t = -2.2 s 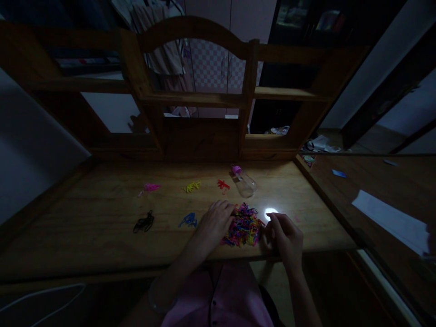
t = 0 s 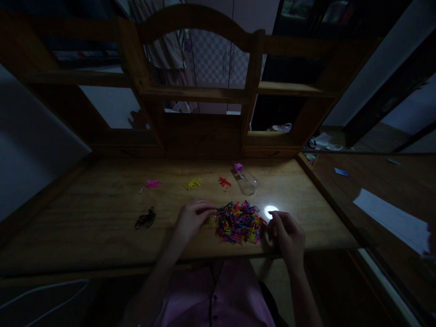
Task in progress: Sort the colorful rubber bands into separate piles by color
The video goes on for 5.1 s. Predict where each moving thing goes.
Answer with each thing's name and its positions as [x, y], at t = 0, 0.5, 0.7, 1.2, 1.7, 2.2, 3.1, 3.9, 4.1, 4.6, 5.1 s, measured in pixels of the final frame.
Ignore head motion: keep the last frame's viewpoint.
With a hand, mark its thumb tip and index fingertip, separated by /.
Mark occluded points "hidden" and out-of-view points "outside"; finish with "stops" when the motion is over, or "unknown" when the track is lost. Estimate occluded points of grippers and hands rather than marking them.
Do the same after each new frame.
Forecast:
black rubber band: hidden hidden hidden hidden hidden hidden [225, 203] [127, 218] [132, 217] hidden hidden
left hand: [216, 210]/[219, 209] [226, 218]/[234, 220] [228, 219]/[235, 223] [223, 205]/[226, 205] [225, 207]/[226, 206] [231, 211]/[230, 210] [222, 208]/[224, 202] [126, 217]/[134, 210] [128, 217]/[137, 208] [173, 216]/[178, 207] [232, 226]/[236, 223]
right hand: [275, 215]/[272, 215] [275, 215]/[272, 215] [275, 215]/[272, 215] [274, 216]/[271, 215] [275, 216]/[271, 215] [249, 224]/[249, 208] [256, 213]/[253, 209] [262, 212]/[263, 209] [263, 212]/[264, 209] [256, 214]/[256, 212] [240, 231]/[236, 226]

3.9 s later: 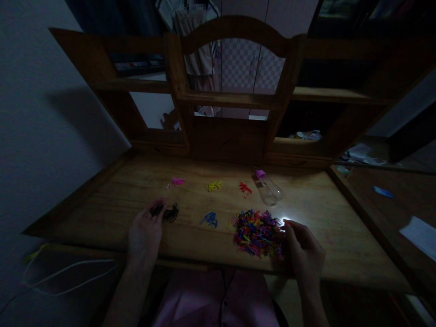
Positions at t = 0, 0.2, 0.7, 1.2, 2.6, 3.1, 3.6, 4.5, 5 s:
left hand: [155, 210]/[162, 204] [156, 209]/[164, 203] [198, 217]/[201, 208] [255, 236]/[259, 235] [210, 215]/[213, 213] [231, 228]/[234, 222] [212, 188]/[216, 184] [244, 204]/[243, 204] [246, 219]/[244, 221]
right hand: [287, 227]/[287, 224] [287, 227]/[287, 223] [280, 228]/[279, 226] [263, 244]/[259, 238] [238, 172]/[233, 174] [299, 231]/[291, 229] [304, 234]/[296, 232] stops

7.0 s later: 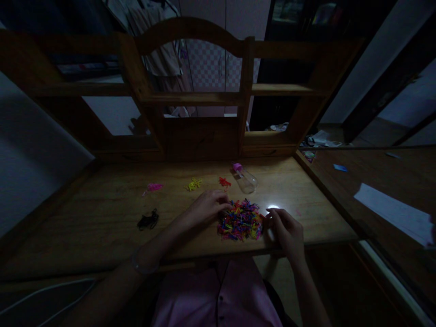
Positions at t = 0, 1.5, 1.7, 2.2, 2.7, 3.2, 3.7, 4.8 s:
red rubber band: hidden hidden [236, 206] [240, 216] [226, 183] hidden hidden hidden
left hand: [232, 207]/[229, 208] [231, 199]/[230, 199] [233, 204]/[233, 203] [243, 216]/[240, 214] [194, 210]/[192, 212] [194, 216]/[196, 214] [233, 237]/[235, 238] [213, 220]/[219, 222]
right hand: [274, 213]/[269, 212] [274, 213]/[269, 212] [274, 212]/[270, 211] [245, 223]/[242, 222] [230, 183]/[229, 184] [245, 176]/[242, 174] [273, 220]/[271, 217] [257, 211]/[257, 210]

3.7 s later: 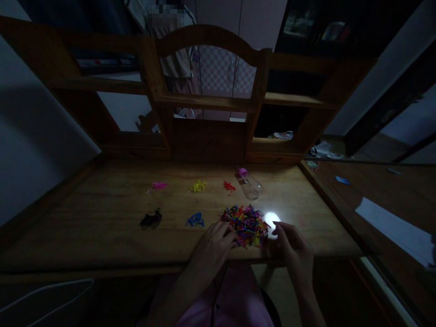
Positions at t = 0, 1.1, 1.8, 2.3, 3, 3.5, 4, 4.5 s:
small bunch of blue rubber bands: hidden hidden hidden hidden [229, 242] [204, 254] [205, 248] [212, 236]
left hand: [237, 244]/[238, 244] [219, 225]/[223, 227] [225, 227]/[226, 224] [226, 230]/[231, 220] [227, 232]/[236, 228] [203, 248]/[205, 241] [204, 241]/[206, 237] [212, 228]/[220, 221]
right hand: [279, 229]/[276, 226] [263, 219]/[262, 218] [271, 217]/[270, 216] [269, 218]/[269, 215] [253, 231]/[250, 230] [235, 230]/[224, 227] [235, 226]/[226, 225] [236, 219]/[236, 217]

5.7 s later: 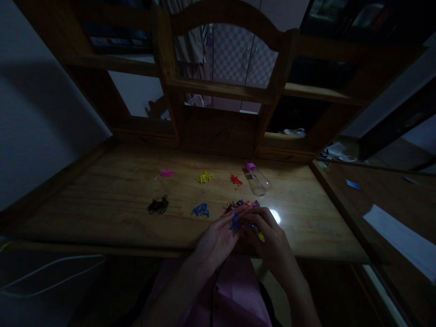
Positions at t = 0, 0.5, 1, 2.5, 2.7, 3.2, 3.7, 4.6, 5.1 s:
small bunch of blue rubber bands: [235, 223] [236, 222] [201, 210] hidden hidden hidden hidden hidden hidden
left hand: [234, 214]/[243, 207] [242, 226]/[246, 209] [209, 210]/[213, 199] [225, 202]/[233, 200] [232, 199]/[235, 201] [232, 203]/[233, 203] [226, 201]/[231, 200] [223, 208]/[225, 207] [224, 208]/[228, 204]
right hand: [249, 226]/[242, 220] [249, 229]/[243, 226] [254, 228]/[250, 227] [280, 216]/[267, 210] [284, 230]/[272, 224] [260, 230]/[255, 223] [263, 222]/[260, 222] [254, 220]/[248, 217] [259, 212]/[257, 211]

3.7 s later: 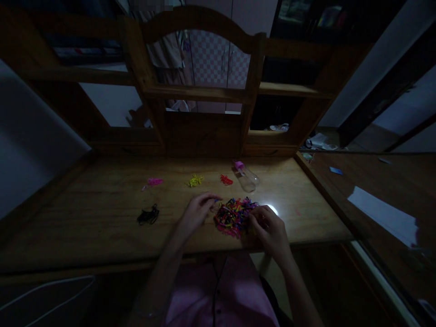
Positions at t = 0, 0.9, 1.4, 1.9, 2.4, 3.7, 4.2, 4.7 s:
small bunch of blue rubber bands: hidden [210, 217] [213, 216] [220, 216] [227, 217] [210, 215] [214, 215] [201, 210]
left hand: [216, 201]/[221, 199] [214, 208]/[216, 207] [215, 209]/[218, 204] [243, 210]/[244, 201] [229, 210]/[233, 202] [213, 207]/[217, 198] [218, 206]/[224, 198] [199, 203]/[206, 193]
right hand: [253, 216]/[251, 216] [246, 216]/[240, 214] [249, 207]/[248, 206] [249, 213]/[244, 202] [255, 209]/[253, 205] [249, 210]/[246, 207] [251, 209]/[248, 206] [243, 207]/[238, 203]

